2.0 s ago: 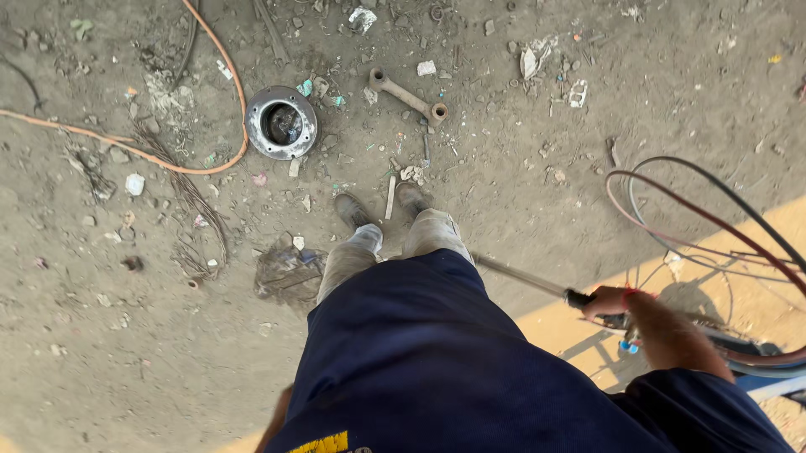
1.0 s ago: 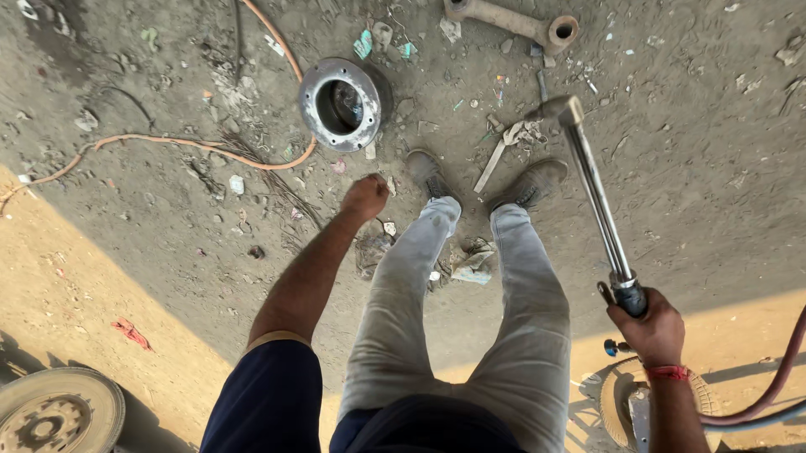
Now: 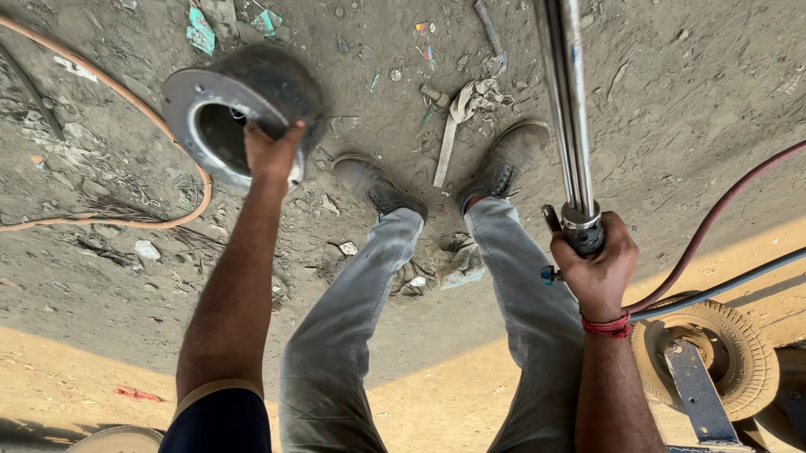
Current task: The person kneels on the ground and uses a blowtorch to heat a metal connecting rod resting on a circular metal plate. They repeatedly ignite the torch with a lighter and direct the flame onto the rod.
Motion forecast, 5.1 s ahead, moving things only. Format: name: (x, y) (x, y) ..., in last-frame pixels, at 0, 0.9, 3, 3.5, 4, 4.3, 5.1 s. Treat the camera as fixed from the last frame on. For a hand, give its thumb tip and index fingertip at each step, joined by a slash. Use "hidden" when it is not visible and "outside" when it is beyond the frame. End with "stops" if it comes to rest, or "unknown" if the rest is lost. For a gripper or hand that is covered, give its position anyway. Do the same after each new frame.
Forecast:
gas cutting torch: (576, 170) (535, 171) (654, 169) (654, 168) (618, 133) (606, 125) (594, 125)
round flanged metal hub: (242, 120) (418, 43) stops
rusty connecting rod: outside outside hidden hidden hidden outside (410, 6)
left hand: (311, 113)/(257, 109) (362, 223)/(361, 219) unknown
right hand: (562, 234)/(581, 229) (531, 234)/(545, 217) (581, 210)/(598, 211) (586, 214)/(604, 215) (571, 193)/(589, 199) (563, 181)/(581, 192) (555, 183)/(571, 187)

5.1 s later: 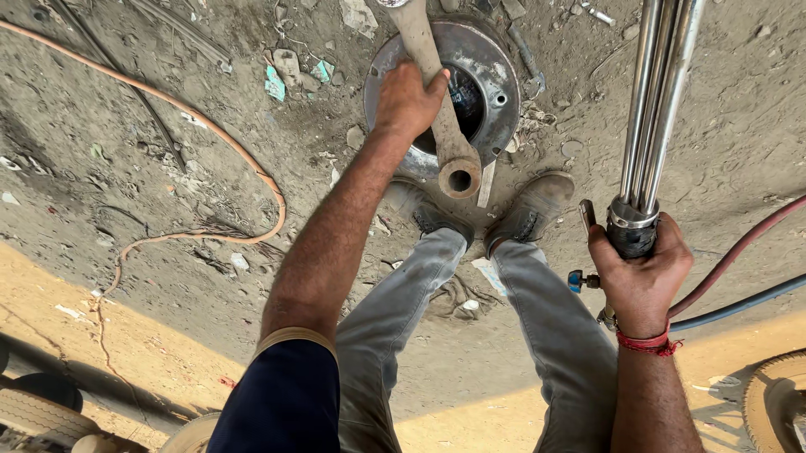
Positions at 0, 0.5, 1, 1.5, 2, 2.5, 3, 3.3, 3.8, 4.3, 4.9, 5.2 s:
gas cutting torch: (642, 164) (632, 163) (564, 208) (410, 280) (463, 236) (405, 282) (427, 227) (459, 178) (619, 146) (655, 160) (649, 133) (640, 112)
left hand: (447, 74)/(423, 85) (441, 126)/(412, 102) (344, 427)/(345, 421) outside outside (402, 396)/(399, 378) (402, 231)/(437, 225) (437, 177)/(469, 172) (508, 155)/(542, 134) (562, 163)/(578, 148) (548, 164)/(565, 136) (548, 146)/(552, 144)
right hand: (598, 228)/(620, 232) (586, 224)/(607, 221) (560, 262)/(593, 260) (474, 320)/(489, 300) (486, 304)/(513, 296) (431, 346)/(440, 323) (438, 269)/(450, 237) (465, 222)/(487, 165) (565, 170)/(577, 171) (605, 160)/(606, 164) (594, 142)/(600, 148) (581, 133)/(592, 141)

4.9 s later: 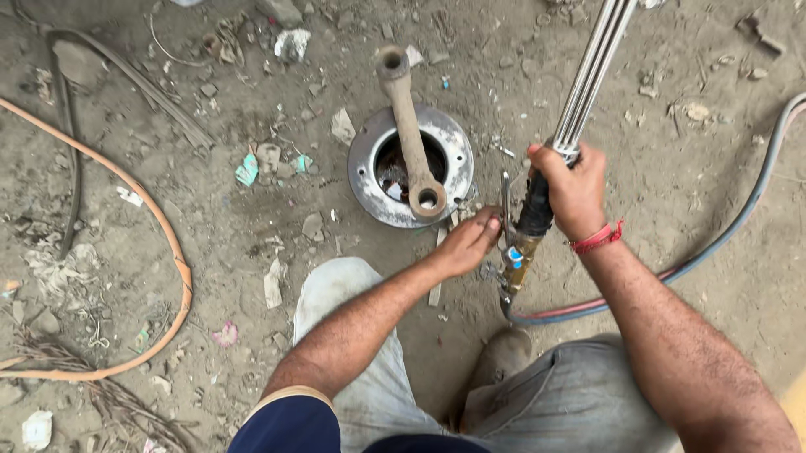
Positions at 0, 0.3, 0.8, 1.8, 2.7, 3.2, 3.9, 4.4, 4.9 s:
gas cutting torch: (567, 138) (556, 136) (550, 138) (451, 184) (443, 177) (466, 158) (480, 130) (483, 118) (488, 122)
purple lighter: hidden hidden hidden (550, 207) (530, 173) (471, 145) (377, 55) (372, 34) (375, 33)
left hand: (496, 218)/(502, 211) (492, 214)/(491, 226) (477, 195)/(480, 201) (439, 148)/(457, 164) (435, 145)/(453, 160) (466, 148)/(479, 156) (493, 174)/(486, 154) (496, 176)/(489, 155) (495, 171)/(491, 165)
right hand: (535, 150)/(538, 164) (524, 156)/(530, 171) (517, 162)/(524, 175) (550, 164)/(539, 138) (513, 183)/(499, 173) (465, 146)/(441, 149) (393, 25)/(379, 74) (389, 12)/(377, 61) (390, 7)/(383, 61)

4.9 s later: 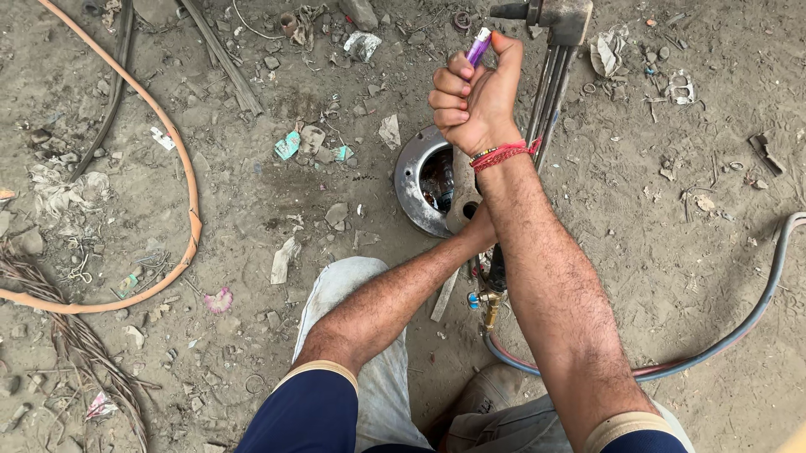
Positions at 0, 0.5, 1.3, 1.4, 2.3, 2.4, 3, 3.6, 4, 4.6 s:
gas cutting torch: (534, 161) (509, 168) (498, 194) (500, 194) (500, 227) (504, 227) (508, 202) (549, 187) (554, 183) (548, 185)
purple lighter: (477, 49) (440, 171) (553, 188) (551, 188) (522, 228) (533, 220) hidden hidden hidden hidden
left hand: (531, 208)/(525, 201) (509, 171)/(519, 187) (502, 164)/(512, 185) (502, 164)/(511, 185) (516, 189)/(521, 207) (516, 190)/(519, 208) (506, 158)/(523, 176) (506, 207)/(506, 217) (514, 256)/(524, 268) (515, 270)/(524, 283)
right hand: (498, 31)/(476, 76) (438, 167)/(436, 194) (549, 187)/(545, 182) (547, 188)/(543, 184) (516, 228)/(509, 230) (526, 225)/(520, 230) (490, 248)/(492, 232) (525, 219)/(528, 212) (535, 200)/(536, 211) (530, 206)/(528, 212)

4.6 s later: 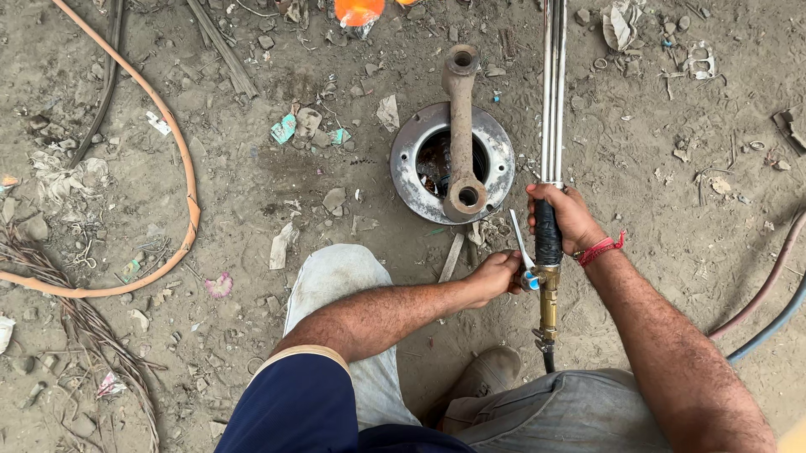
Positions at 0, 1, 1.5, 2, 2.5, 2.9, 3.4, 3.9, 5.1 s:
gas cutting torch: (552, 166) (547, 172) (530, 184) (535, 180) (536, 176) (537, 176) (537, 175) (539, 172) (546, 171)
left hand: (518, 255)/(527, 268) (513, 255)/(515, 270) (533, 281)/(528, 292) (530, 275)/(525, 293) (526, 267)/(525, 290) (525, 265)/(528, 291) (525, 264)/(529, 291) (525, 259)/(528, 288) (522, 261)/(533, 269)
right hand: (533, 189)/(531, 195) (531, 195)/(530, 199) (519, 208)/(519, 214) (519, 204)/(525, 209) (520, 199)/(526, 204) (520, 199)/(528, 204) (522, 199)/(529, 203) (522, 197)/(528, 201) (529, 195)/(529, 199)

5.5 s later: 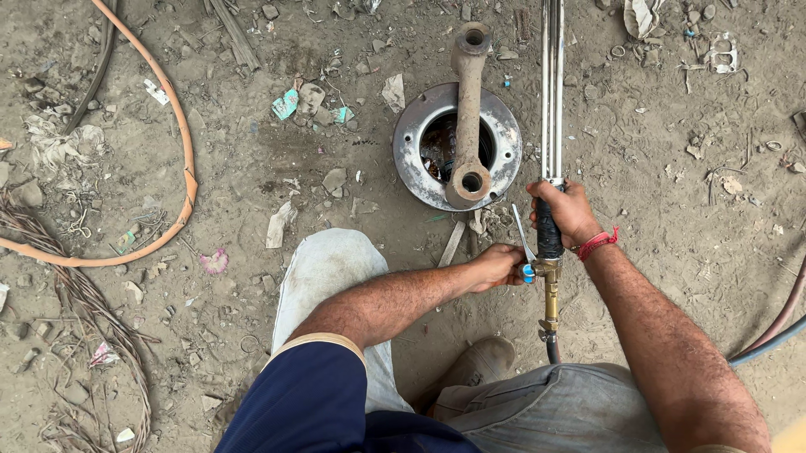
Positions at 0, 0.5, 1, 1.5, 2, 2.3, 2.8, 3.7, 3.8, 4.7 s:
gas cutting torch: (552, 164) (551, 164) (551, 165) (557, 166) (557, 165) (557, 165) (533, 163) (553, 181) (558, 186) (542, 203)
left hand: (523, 254)/(531, 260) (523, 253)/(529, 264) (521, 249)/(528, 264) (536, 257)/(524, 290) (536, 256)/(526, 288) (534, 258)/(520, 286) (534, 124)/(536, 138) (544, 126)/(565, 153) (548, 134)/(568, 161) (556, 176)/(526, 188)
right hand: (534, 188)/(532, 191) (534, 189)/(531, 191) (535, 189)/(532, 192) (538, 189)/(537, 193) (539, 189)/(537, 194) (537, 189)/(540, 192) (515, 192)/(525, 193) (538, 251)/(527, 237) (543, 259)/(533, 241) (527, 261)/(535, 241)

